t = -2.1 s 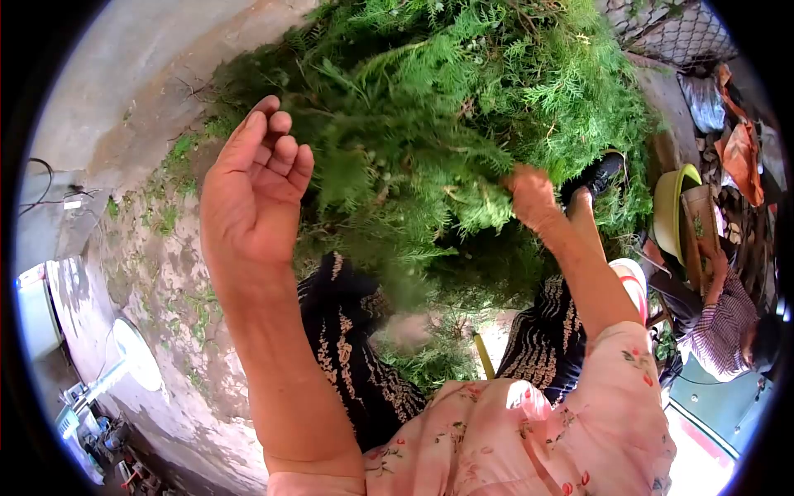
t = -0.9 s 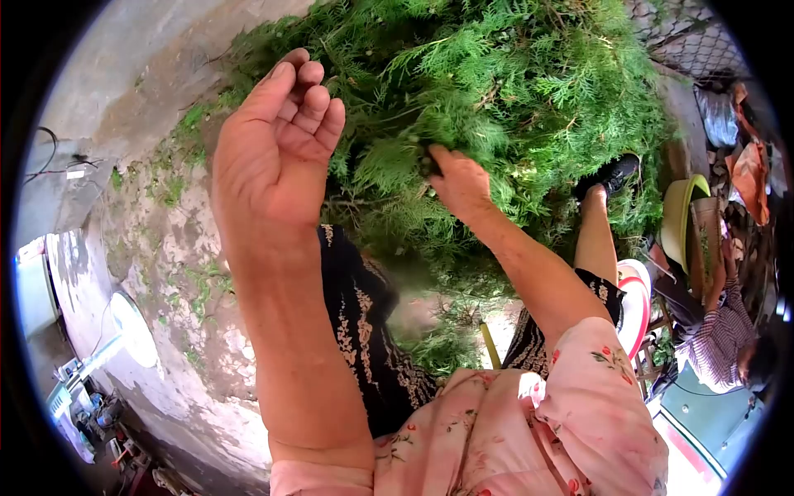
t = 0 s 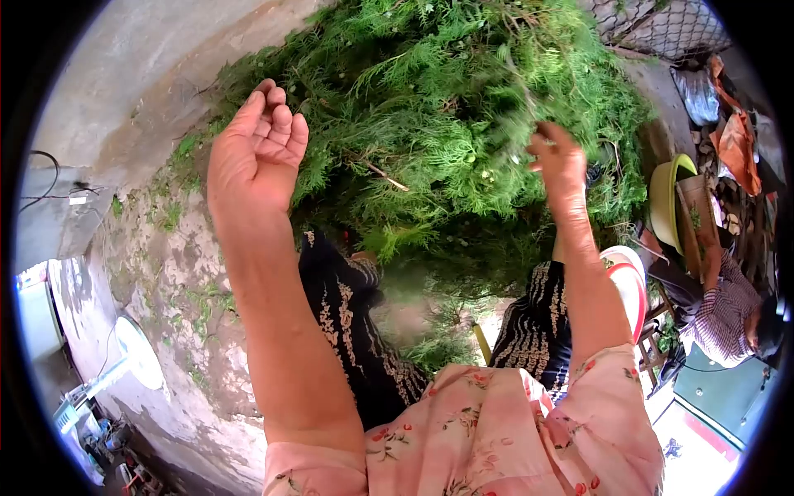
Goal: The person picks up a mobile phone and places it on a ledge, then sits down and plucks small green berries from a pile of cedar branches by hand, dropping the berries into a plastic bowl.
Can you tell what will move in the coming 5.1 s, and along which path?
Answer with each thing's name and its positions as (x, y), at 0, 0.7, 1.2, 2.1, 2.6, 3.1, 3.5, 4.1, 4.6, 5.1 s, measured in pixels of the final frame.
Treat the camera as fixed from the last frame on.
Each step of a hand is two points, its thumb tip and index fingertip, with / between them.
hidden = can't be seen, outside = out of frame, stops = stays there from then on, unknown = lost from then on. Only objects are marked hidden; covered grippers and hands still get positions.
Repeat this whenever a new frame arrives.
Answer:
leafy cedar branch: (533, 99) (526, 117) hidden hidden hidden hidden hidden hidden hidden hidden
cedar branch with long brown stem: (341, 143) (334, 136) (365, 97) (553, 113) stops
small feathery cedar sprig: hidden hidden hidden hidden (403, 208) (481, 244) (562, 358) (567, 346) (582, 337) (577, 333)
left hand: (258, 92)/(267, 87) (241, 98)/(250, 91) (213, 117)/(222, 110) (216, 118)/(226, 111) (244, 94)/(255, 87) (481, 185)/(495, 165) (550, 335)/(565, 329) (556, 371)/(552, 361) (563, 374)/(558, 371) (557, 370)/(558, 366)
right hand: (535, 138)/(538, 123) (402, 186)/(408, 199) (522, 173)/(514, 196) (475, 187)/(473, 180) (425, 195)/(428, 192) (501, 239)/(498, 232) (588, 336)/(578, 310) (624, 393)/(626, 384) (566, 385)/(593, 340) (578, 351)/(566, 360)

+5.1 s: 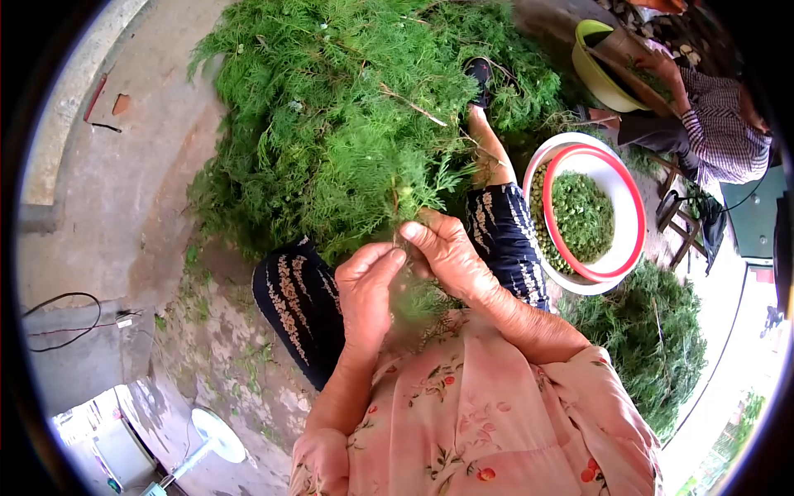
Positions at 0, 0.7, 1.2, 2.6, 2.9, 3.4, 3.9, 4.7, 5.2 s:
small feathery cedar sprig: (388, 211) (380, 215) (397, 223) (403, 259) (403, 262) (408, 264) (436, 262) (357, 279) (364, 279)
left hand: (397, 253)/(399, 249) (392, 249)/(392, 242) (402, 256)/(406, 252) (397, 259)/(404, 263) (390, 255)/(404, 267) (404, 265)/(410, 270) (434, 269)/(437, 281) (342, 233)/(352, 232) (335, 227)/(348, 225)
right hand: (402, 225)/(409, 241) (406, 232)/(404, 223) (413, 227)/(410, 245) (446, 184)/(440, 182) (417, 214)/(409, 217) (397, 249)/(407, 246) (464, 255)/(481, 244) (629, 228)/(632, 210) (515, 237)/(508, 223)

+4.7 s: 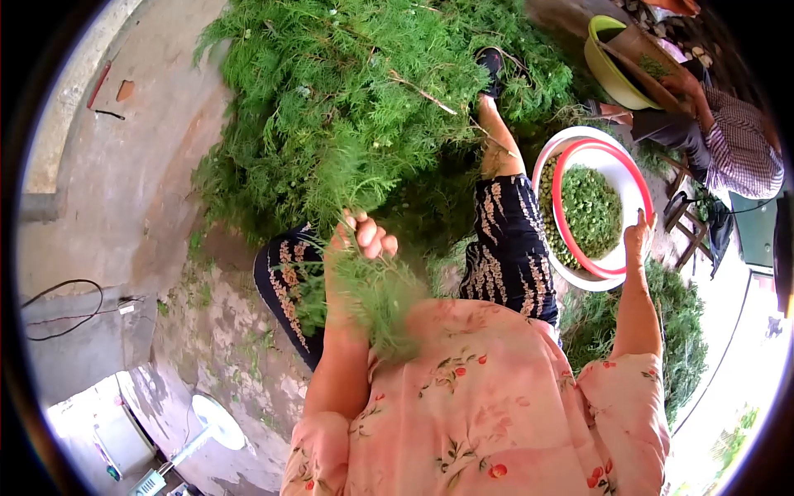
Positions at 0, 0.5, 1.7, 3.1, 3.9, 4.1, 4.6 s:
cedar sprig with large berry cluster: hidden hidden hidden (272, 234) (262, 209) (264, 182) (332, 150)
left hand: (347, 219)/(358, 217) (341, 212)/(354, 210) (225, 222)/(230, 218) (280, 235)/(285, 246) (274, 211)/(272, 220) (276, 183)/(275, 184) (345, 201)/(343, 200)
right hand: (638, 226)/(641, 208) (525, 229)/(517, 214) (651, 355)/(648, 365) (528, 202)/(538, 181) (521, 207)/(532, 184) stops

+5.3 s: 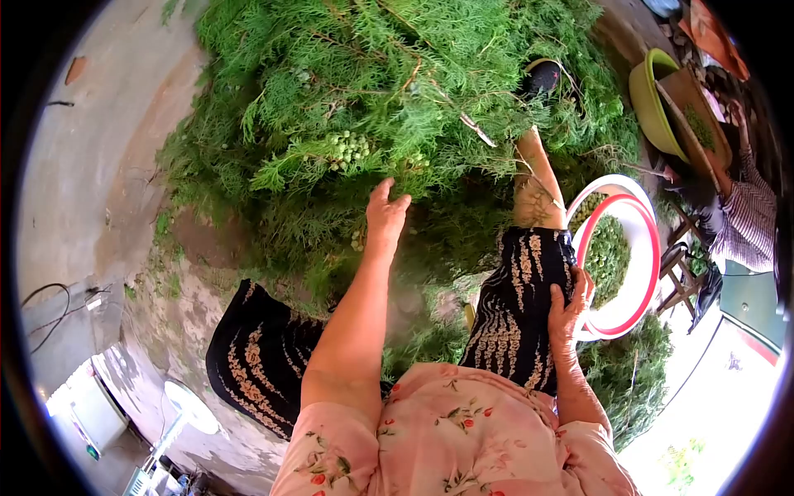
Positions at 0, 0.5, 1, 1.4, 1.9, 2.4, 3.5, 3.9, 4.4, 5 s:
cedar sprig with large berry cluster: (333, 153) (333, 153) (344, 154) (297, 174) (325, 206) (330, 232) hidden hidden hidden hidden
small cedar sprig with berries: (413, 165) (410, 182) (384, 203) (377, 236) (421, 268) (414, 307) (501, 302) (481, 336) (456, 346) (410, 312)
left hand: (404, 197)/(393, 182) (404, 194)/(399, 193) (354, 198)/(360, 188) (321, 249)/(331, 249) (353, 297)/(375, 289) (358, 322)/(379, 313) (441, 310)/(427, 269) (504, 359)/(500, 318) (468, 359)/(466, 344) (391, 319)/(421, 327)
right hand: (557, 286)/(580, 267) (559, 289)/(582, 268) (537, 300)/(553, 276) (434, 293)/(420, 281) (474, 290)/(473, 257) (471, 332)/(466, 300) (580, 324)/(587, 302) (511, 351)/(511, 338) (485, 346)/(481, 340) (632, 281)/(623, 274)

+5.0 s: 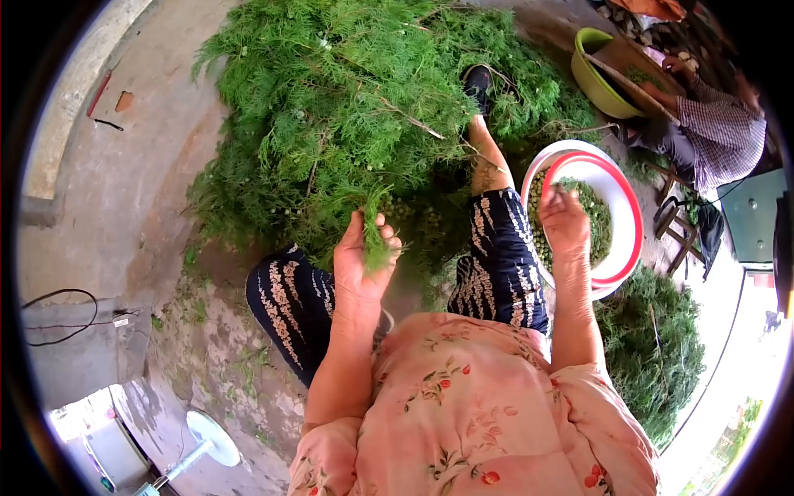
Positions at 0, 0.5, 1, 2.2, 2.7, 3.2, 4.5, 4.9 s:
small cedar sprig with berries: (372, 226) (239, 265) hidden hidden hidden hidden hidden hidden
thin cedar branch: hidden hidden (382, 245) (339, 227) (645, 311) hidden hidden hidden
forked fan-shaped cedar branch: hidden hidden hidden hidden hidden hidden (265, 177) (303, 182)
left hand: (351, 214)/(369, 211) (211, 265)/(207, 259) (320, 460)/(312, 460) (238, 284)/(231, 279) (215, 287)/(207, 278) (199, 180)/(202, 174) (285, 209)/(294, 210) (330, 203)/(333, 200)
right hand: (573, 189)/(562, 186) (462, 219)/(455, 219) (426, 235)/(425, 235) (396, 220)/(394, 219) (633, 322)/(631, 329) (506, 189)/(505, 179) (336, 177)/(331, 172) (369, 256)/(367, 239)

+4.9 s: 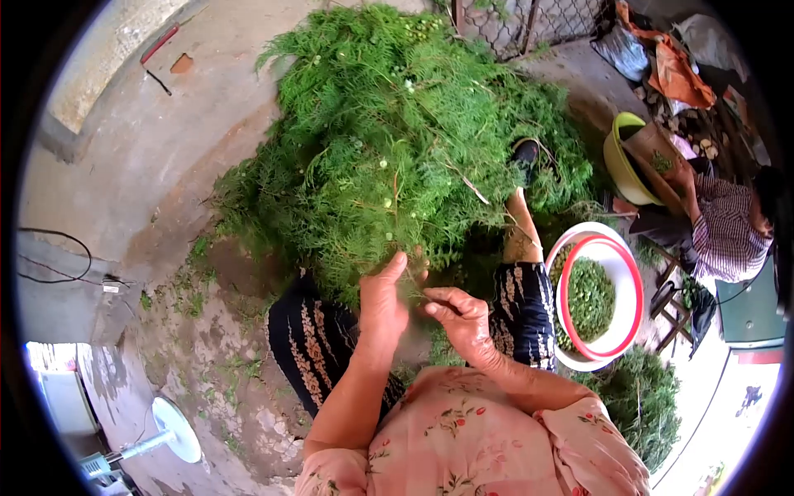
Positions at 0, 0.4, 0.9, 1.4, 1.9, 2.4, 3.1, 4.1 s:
forked fan-shaped cedar branch: (378, 223) (409, 237) (422, 258) (418, 269) (416, 280) (425, 277) (433, 263) (430, 244)
left hand: (404, 252)/(404, 249) (432, 292)/(431, 282) (441, 309)/(438, 296) (436, 320)/(435, 312) (425, 320)/(423, 330) (429, 327)/(429, 341) (420, 308)/(427, 324) (445, 318)/(458, 312)
right hand: (427, 309)/(427, 293) (432, 285)/(438, 249) (448, 281)/(440, 284) (453, 279)/(464, 252) (511, 244)/(506, 244) (477, 251)/(497, 237) (624, 283)/(640, 275) (460, 285)/(461, 261)

